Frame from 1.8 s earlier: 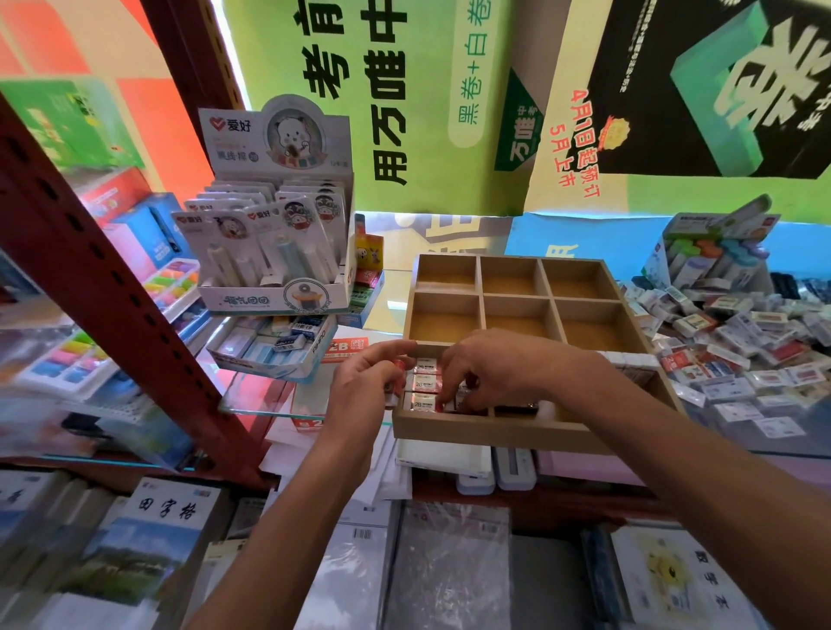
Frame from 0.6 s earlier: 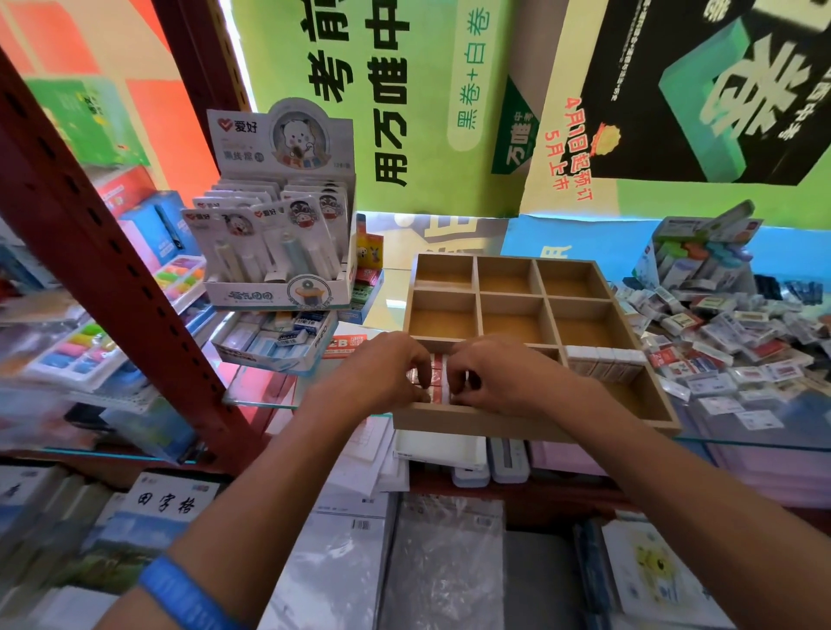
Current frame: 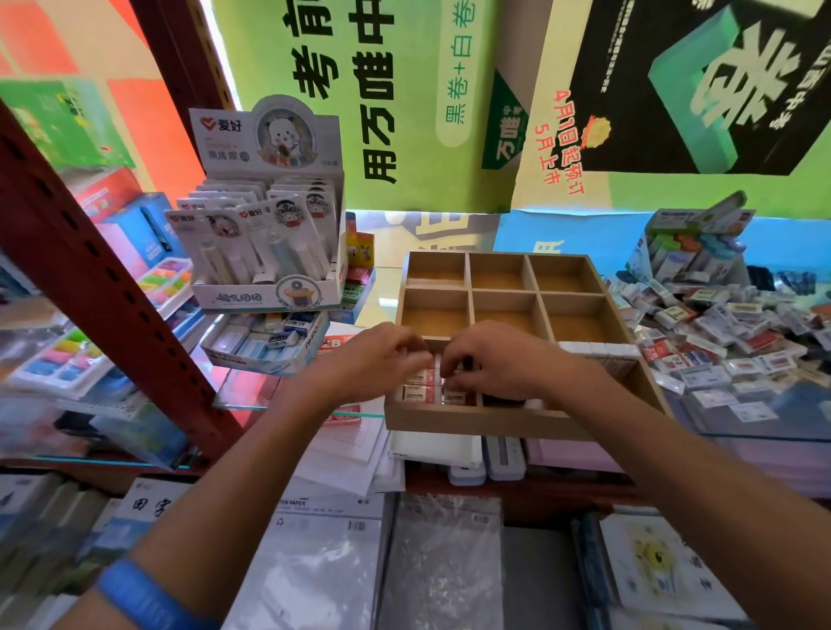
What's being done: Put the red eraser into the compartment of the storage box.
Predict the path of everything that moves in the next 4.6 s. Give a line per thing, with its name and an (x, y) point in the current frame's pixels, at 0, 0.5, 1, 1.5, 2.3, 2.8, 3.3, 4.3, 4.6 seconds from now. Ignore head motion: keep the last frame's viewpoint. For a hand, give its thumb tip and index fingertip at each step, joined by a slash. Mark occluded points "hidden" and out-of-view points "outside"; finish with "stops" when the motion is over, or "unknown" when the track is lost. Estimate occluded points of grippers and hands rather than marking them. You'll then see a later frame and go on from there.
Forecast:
red and white eraser: hidden (417, 365) (429, 356) (437, 365) (448, 378) stops
red and white eraser: hidden hidden hidden hidden hidden hidden (728, 317) (704, 310) (707, 313)
red and white eraser: hidden hidden hidden hidden hidden hidden hidden (771, 337) outside
left hand: (427, 352)/(429, 351) (404, 346)/(405, 332) (420, 371)/(413, 356) (410, 418)/(391, 364) (413, 425)/(405, 395) (473, 406)/(464, 359) (693, 353)/(687, 332) (715, 312)/(693, 289) (706, 309)/(706, 316)
right hand: (443, 381)/(437, 373) (419, 374)/(414, 348) (433, 359)/(428, 336) (422, 391)/(405, 393) (457, 392)/(418, 368) (552, 380)/(530, 362) (829, 443)/(823, 433) (753, 339)/(778, 328) outside

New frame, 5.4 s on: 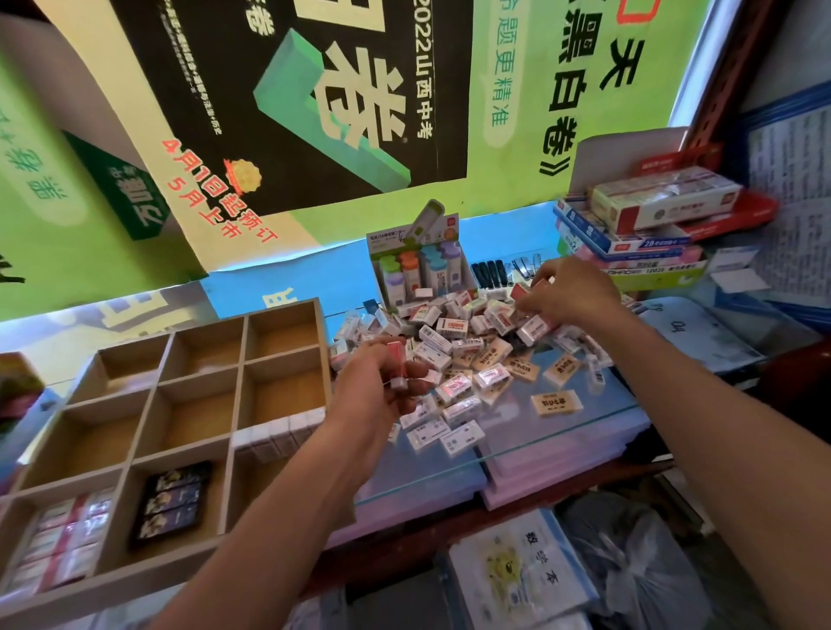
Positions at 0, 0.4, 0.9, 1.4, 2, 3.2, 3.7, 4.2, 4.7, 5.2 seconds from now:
red and white eraser: (396, 362) (385, 373) (394, 446) (54, 557) outside outside outside outside outside outside
red and white eraser: hidden hidden hidden (102, 513) outside outside outside outside outside (71, 511)
red and white eraser: (522, 294) (541, 249) (491, 315) (159, 509) outside (38, 575) (36, 579) (48, 575) stops
left hand: (394, 365)/(406, 339) (387, 377)/(404, 346) (401, 394)/(417, 401) (59, 482)/(110, 468) outside outside outside outside outside outside/(16, 484)
right hand: (513, 301)/(535, 293) (525, 242)/(540, 251) (457, 316)/(460, 322) (134, 484)/(87, 475) outside (13, 578)/(15, 550) (23, 580)/(12, 562) (34, 600)/(46, 577) outside (50, 489)/(71, 482)

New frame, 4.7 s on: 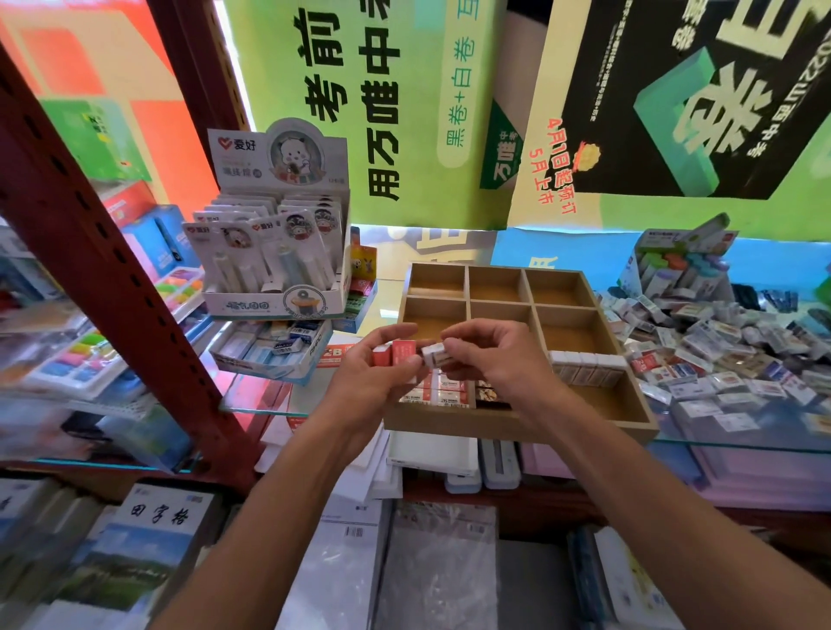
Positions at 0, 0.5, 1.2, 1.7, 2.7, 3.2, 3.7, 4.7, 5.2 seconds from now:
red and white eraser: (403, 352) (413, 352) (417, 369) (417, 371) (420, 361) hidden hidden (413, 357) (413, 357)
red and white eraser: (438, 353) (445, 365) (445, 371) (444, 374) (445, 363) hidden hidden hidden (442, 360)
red and white eraser: (382, 356) hidden hidden hidden hidden (411, 353) (424, 357) (420, 373) (410, 374)
left hand: (418, 361)/(414, 332) (423, 344)/(430, 333) (428, 374)/(421, 358) (422, 380)/(423, 359) (421, 365)/(418, 354) (423, 365)/(422, 308) (428, 370)/(417, 343) (423, 354)/(428, 337) (716, 411)/(743, 408)
right hand: (447, 344)/(442, 337) (440, 345)/(444, 346) (440, 372)/(449, 356) (436, 379)/(446, 359) (438, 371)/(447, 350) (417, 359)/(416, 350) (436, 357)/(434, 348) (446, 358)/(450, 362) (762, 439)/(756, 448)

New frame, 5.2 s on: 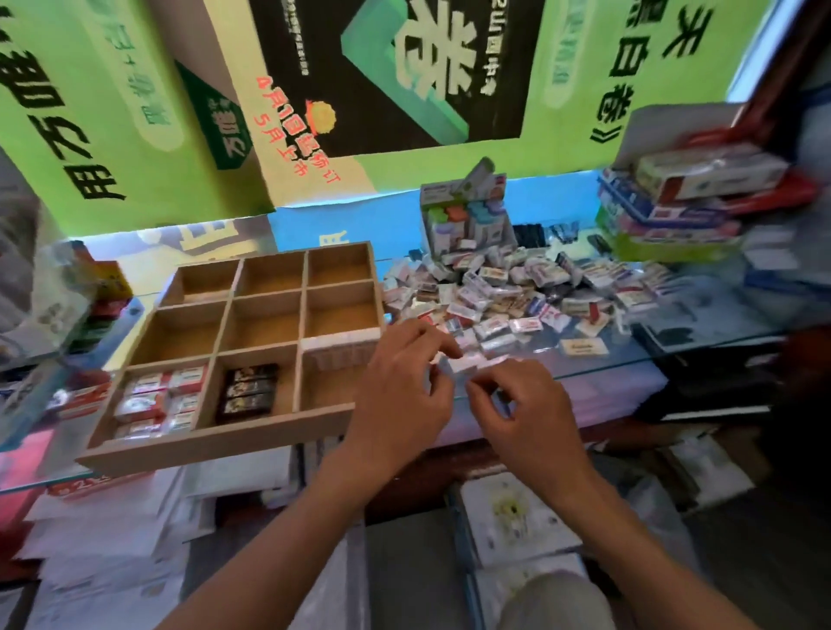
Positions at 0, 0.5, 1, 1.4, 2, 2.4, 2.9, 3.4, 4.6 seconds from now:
red and white eraser: hidden (636, 296) (649, 287) (577, 303) (541, 321) (476, 310) (208, 403) (7, 441) (31, 429)
red and white eraser: hidden hidden hidden (664, 292) (640, 300) (519, 316) (278, 367) (113, 408) (136, 409)
red and white eraser: hidden hidden hidden hidden hidden hidden (236, 431) outside outside
left hand: (435, 370)/(454, 360) (569, 379)/(580, 353) (567, 365)/(577, 351) (589, 303)/(597, 301) (524, 299)/(550, 301) (491, 293)/(482, 286) (239, 386)/(236, 367) (32, 445)/(6, 419) (40, 427)/(19, 407)
right hand: (480, 386)/(479, 395) (647, 314)/(652, 311) (648, 283)/(662, 288) (612, 311)/(609, 307) (621, 307)/(648, 295) (486, 330)/(499, 306) (284, 363)/(319, 328) (128, 406)/(98, 374) (147, 430)/(135, 393)

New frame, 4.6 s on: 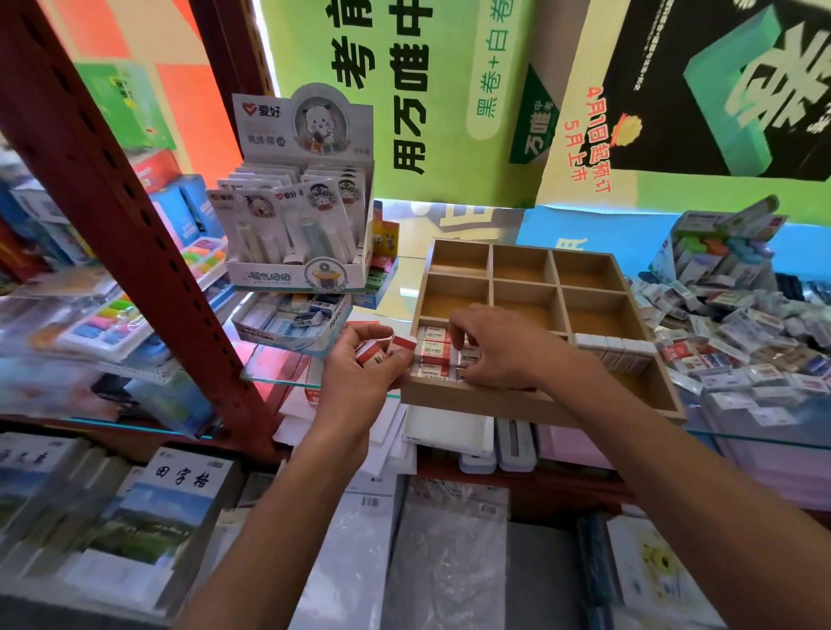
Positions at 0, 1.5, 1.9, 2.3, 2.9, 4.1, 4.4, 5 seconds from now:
red and white eraser: (400, 348) hidden (463, 345) (489, 338) (470, 360) (471, 371) stops
red and white eraser: (370, 352) hidden (422, 336) (405, 322) (428, 330) (437, 366) stops
left hand: (407, 349)/(394, 328) (427, 347)/(434, 333) (457, 350)/(455, 313) (416, 361)/(419, 321) (436, 337)/(436, 325) (438, 351)/(450, 343) (436, 352)/(449, 346) (437, 367)/(452, 353)
right hand: (452, 374)/(447, 341) (455, 358)/(460, 346) (461, 363)/(449, 325) (489, 347)/(491, 325) (462, 343)/(467, 330) (471, 364)/(470, 351) (465, 366)/(466, 358) (475, 366)/(473, 358)

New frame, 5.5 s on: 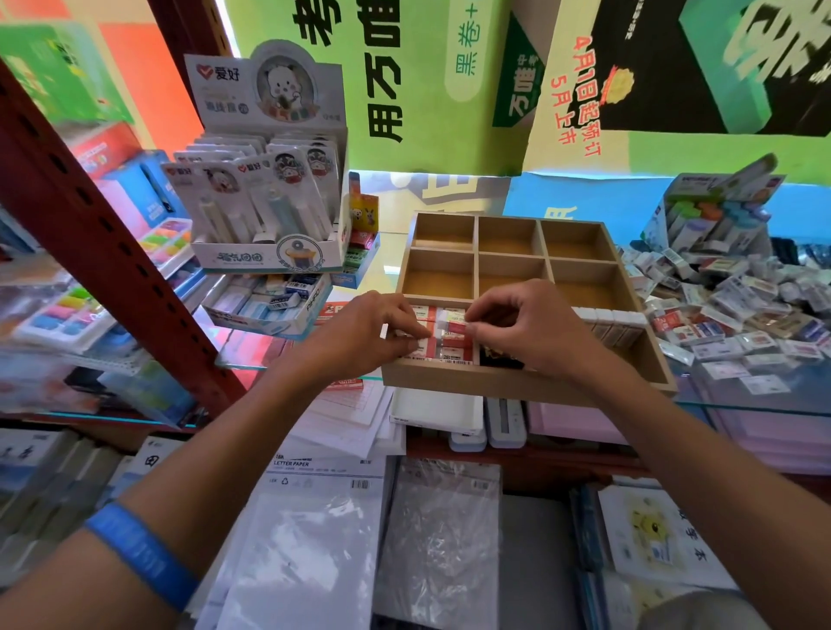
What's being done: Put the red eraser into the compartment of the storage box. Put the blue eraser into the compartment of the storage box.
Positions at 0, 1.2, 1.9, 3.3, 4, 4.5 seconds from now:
left hand: (416, 342)/(432, 329) (406, 337)/(434, 329) (419, 389)/(410, 353) (749, 376)/(730, 358) (744, 356)/(747, 325) (745, 357)/(731, 329)
right hand: (465, 327)/(462, 318) (437, 347)/(437, 336) (468, 381)/(456, 340) (810, 394)/(809, 372) (830, 383)/outside outside

